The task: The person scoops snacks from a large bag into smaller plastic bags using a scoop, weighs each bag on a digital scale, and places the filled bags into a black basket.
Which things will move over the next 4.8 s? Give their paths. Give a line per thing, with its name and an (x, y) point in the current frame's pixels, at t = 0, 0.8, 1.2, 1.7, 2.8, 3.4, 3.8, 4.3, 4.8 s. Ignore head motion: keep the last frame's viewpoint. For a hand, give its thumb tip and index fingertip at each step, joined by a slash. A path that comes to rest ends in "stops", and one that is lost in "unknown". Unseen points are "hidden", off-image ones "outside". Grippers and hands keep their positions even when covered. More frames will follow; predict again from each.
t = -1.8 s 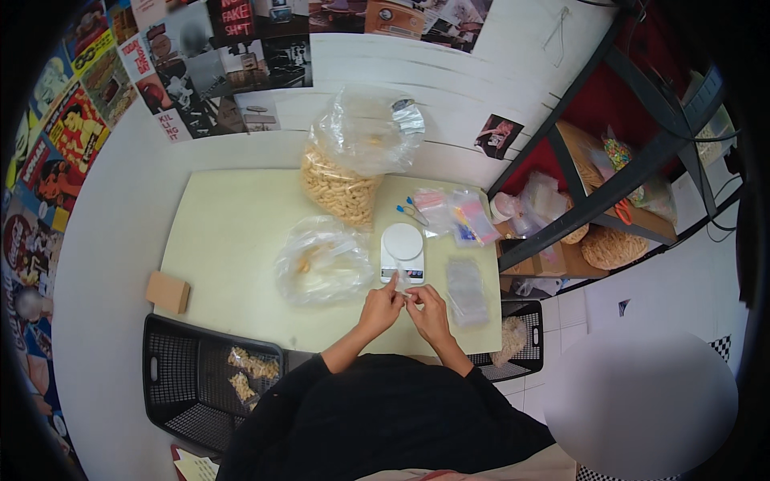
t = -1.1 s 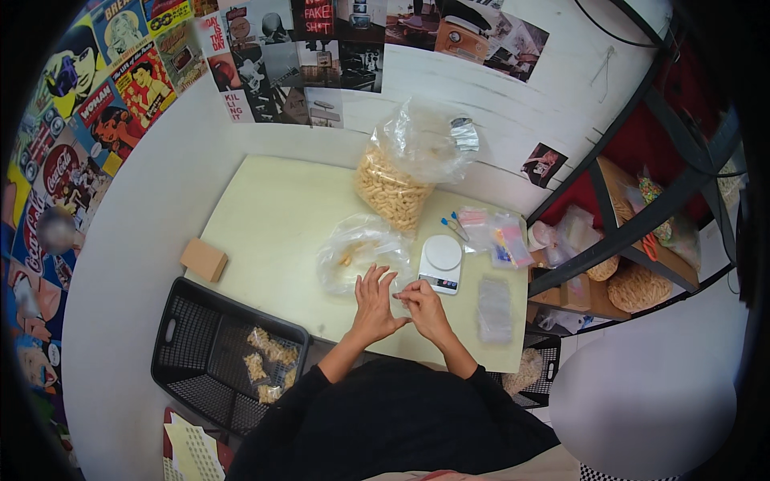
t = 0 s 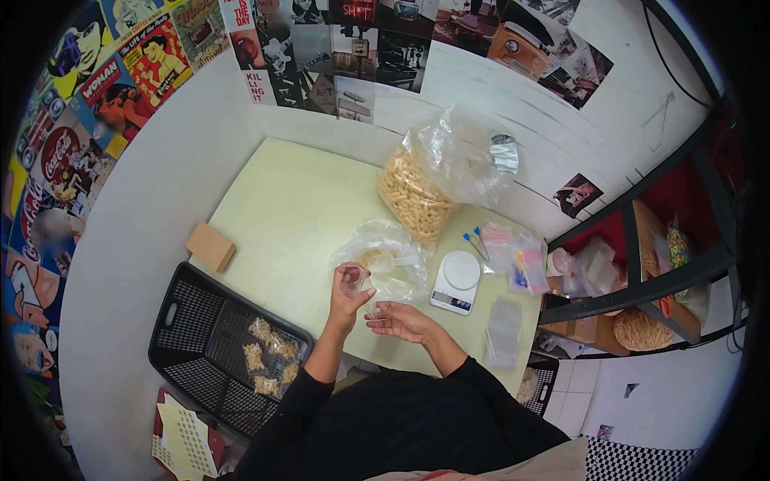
small clear plastic pouch: (360, 286) (360, 291) (346, 287) (332, 302) (342, 279) (334, 292) (336, 294) (354, 284) (388, 287)
translucent plastic scoop: (393, 257) (393, 257) (386, 260) (406, 248) (391, 259) (395, 262) (400, 263) (401, 264) (402, 270)
crumpled, nearly empty clear plastic bag: (381, 261) (381, 261) (381, 261) (381, 261) (388, 255) (387, 263) (386, 274) (391, 274) (413, 275)
left hand: (375, 291)/(357, 266) (374, 299)/(359, 274) (362, 294)/(344, 277) (350, 301)/(335, 284) (359, 270)/(358, 257) (338, 284)/(339, 271) (342, 277)/(348, 272) (365, 267)/(371, 261) (403, 275)/(409, 267)
right hand: (381, 308)/(374, 305) (369, 304)/(371, 297) (397, 266)/(397, 263) (423, 258)/(426, 257) (413, 270)/(408, 263) (404, 275)/(402, 267) (406, 277)/(405, 268) (406, 275)/(406, 263) (399, 281)/(400, 268)

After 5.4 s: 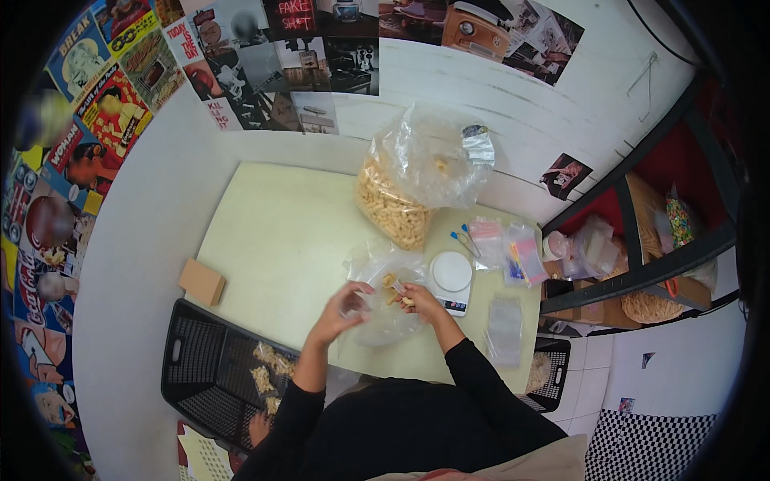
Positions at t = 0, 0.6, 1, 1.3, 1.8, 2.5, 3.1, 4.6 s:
small clear plastic pouch: (355, 308) (359, 305) (373, 301) (350, 306) (350, 363) (343, 333) (327, 330) (345, 335)
translucent plastic scoop: (392, 286) (397, 296) (372, 305) (367, 288) (386, 283) (375, 276) (391, 288) (385, 281)
crumpled, nearly empty clear plastic bag: (386, 291) (386, 291) (386, 291) (386, 291) (386, 291) (377, 272) (365, 287) (383, 286)
left hand: (369, 318)/(368, 295) (379, 315)/(361, 291) (386, 311)/(364, 287) (371, 312)/(349, 292) (366, 354)/(359, 338) (359, 327)/(353, 306) (337, 321)/(330, 303) (362, 339)/(357, 318)
right hand: (402, 291)/(395, 290) (423, 297)/(414, 298) (390, 314)/(393, 309) (393, 288)/(387, 283) (407, 294)/(402, 283) (393, 281)/(392, 268) (410, 291)/(409, 283) (401, 286)/(393, 269)

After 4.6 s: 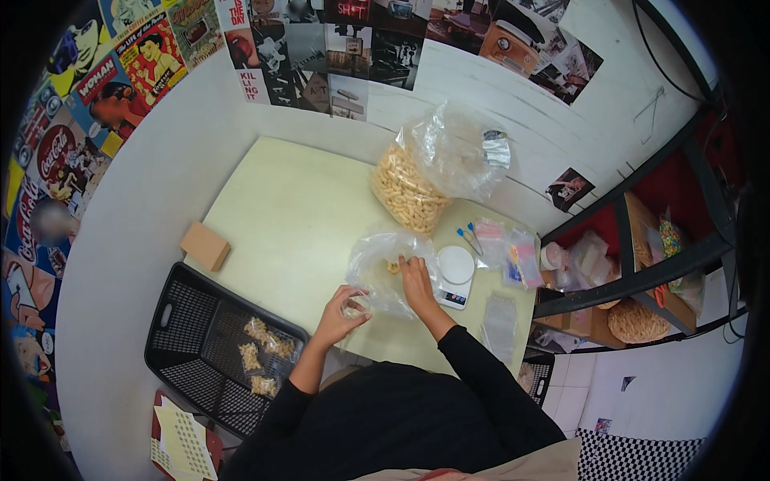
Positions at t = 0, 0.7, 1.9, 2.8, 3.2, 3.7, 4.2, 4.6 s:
small clear plastic pouch: (354, 310) (338, 301) (356, 298) (334, 302) (375, 284) (338, 286) (337, 290) (350, 294)
translucent plastic scoop: (393, 266) (390, 265) (391, 265) (405, 275) (394, 275) (384, 266) (392, 265) (389, 249)
crumpled, nearly empty clear plastic bag: (391, 271) (389, 268) (387, 272) (351, 277) (351, 277) (351, 277) (377, 268) (389, 257)
left hand: (370, 316)/(367, 294) (340, 297)/(337, 274) (359, 266)/(369, 262) (357, 313)/(339, 284) (392, 294)/(375, 264) (356, 294)/(339, 268) (350, 300)/(342, 278) (365, 285)/(365, 269)
right hand: (408, 273)/(403, 256) (408, 270)/(403, 258) (402, 274)/(397, 270) (443, 278)/(430, 272) (422, 274)/(411, 264) (412, 269)/(403, 262) (405, 273)/(405, 264) (401, 260)/(400, 251)

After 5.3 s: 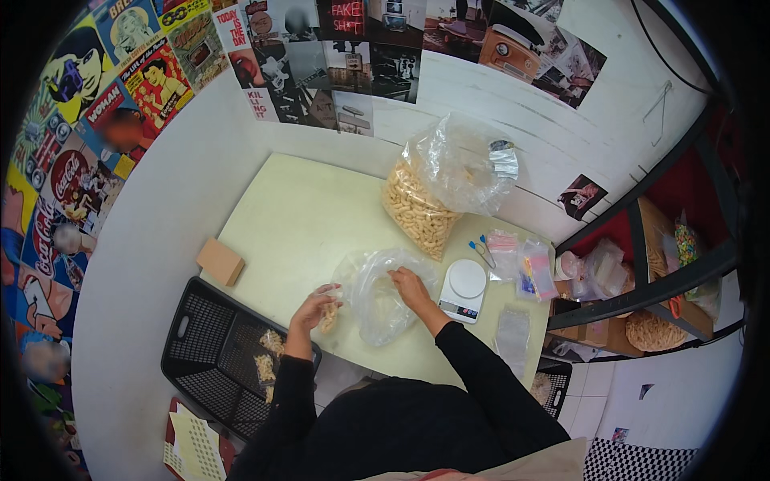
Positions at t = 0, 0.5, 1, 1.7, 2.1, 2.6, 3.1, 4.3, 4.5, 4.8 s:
small clear plastic pouch: (328, 313) (361, 303) (345, 283) (400, 261) (426, 238) (431, 234) (430, 275) (398, 279) (394, 274) (391, 272)
translucent plastic scoop: (381, 274) (394, 284) (419, 279) (425, 235) (465, 163) (450, 171) (469, 168) (400, 277) (394, 270) (397, 263)
crumpled, nearly empty clear plastic bag: (383, 295) (407, 281) (383, 280) stops
left hand: (333, 297)/(335, 285) (367, 287)/(372, 276) (361, 292)/(348, 266) (419, 274)/(402, 243) (445, 251)/(430, 223) (447, 242)/(433, 218) (443, 288)/(435, 260) (406, 293)/(393, 265) (405, 289)/(387, 262) (404, 286)/(386, 259)
right hand: (395, 280)/(389, 274) (406, 283)/(403, 278) (445, 282)/(440, 278) (465, 260)/(457, 243) (482, 166)/(479, 162) (454, 169)/(445, 172) (488, 175)/(485, 176) (417, 269)/(417, 268) (416, 266)/(412, 263) (421, 264)/(416, 260)

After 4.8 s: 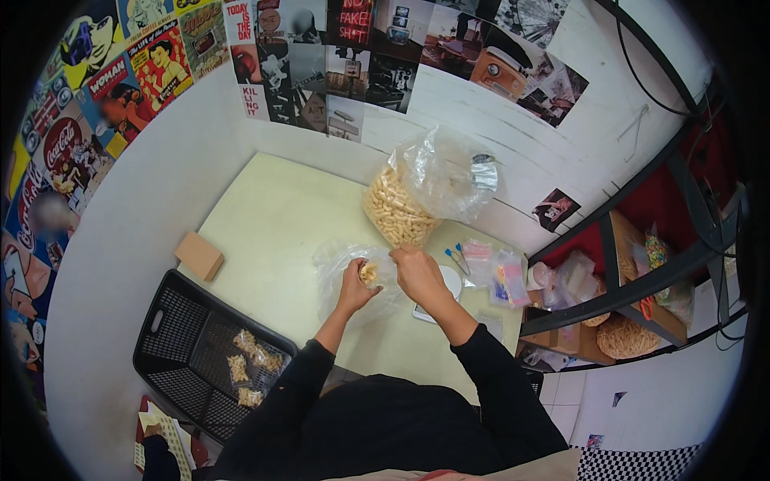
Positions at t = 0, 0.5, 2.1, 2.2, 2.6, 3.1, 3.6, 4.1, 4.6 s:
small clear plastic pouch: (368, 275) (366, 278) (367, 306) (367, 309) (380, 307) (443, 283) (443, 291) (440, 287) (397, 303)
left hand: (382, 288)/(365, 261) (380, 288)/(363, 262) (378, 292)/(377, 286) (377, 292)/(376, 285) (385, 314)/(385, 299) (371, 304)/(370, 289) (348, 291)/(347, 280) (378, 298)/(375, 281) (412, 314)/(398, 273)
right hand: (402, 264)/(397, 260) (397, 278)/(392, 272) (385, 287)/(383, 282) (385, 288)/(383, 284) (400, 287)/(399, 286) (463, 285)/(464, 285) (477, 305)/(477, 308) (457, 288)/(457, 288) (408, 302)/(413, 295)

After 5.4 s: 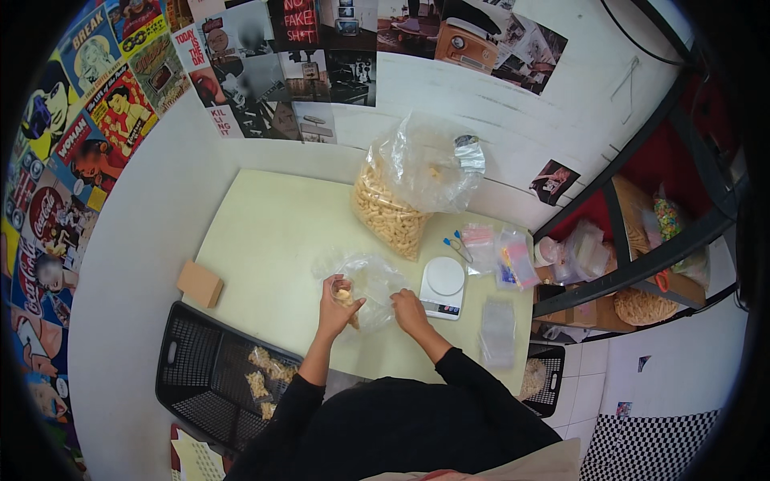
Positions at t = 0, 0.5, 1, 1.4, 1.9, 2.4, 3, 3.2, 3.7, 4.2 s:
small clear plastic pouch: (345, 299) (359, 263) (384, 241) (387, 241) (379, 312) (385, 298) (378, 290) (377, 292) (379, 308) (377, 308)
translucent plastic scoop: (385, 292) (449, 159) (427, 166) (413, 171) (441, 170) (428, 244) (380, 287) (399, 262) (386, 266) (386, 278)
left hand: (365, 300)/(343, 277) (379, 261)/(358, 233) (401, 238)/(386, 222) (403, 243)/(387, 220) (396, 321)/(386, 294) (397, 314)/(386, 282) (392, 302)/(373, 269) (387, 309)/(377, 270) (387, 312)/(392, 290) (379, 292)/(380, 295)
right hand: (395, 304)/(394, 299) (469, 170)/(468, 166) (416, 182)/(410, 177) (415, 169)/(411, 171) (469, 175)/(464, 176) (464, 247)/(457, 250) (405, 290)/(407, 287) (423, 272)/(423, 263) (395, 291)/(396, 286) (391, 294)/(398, 292)

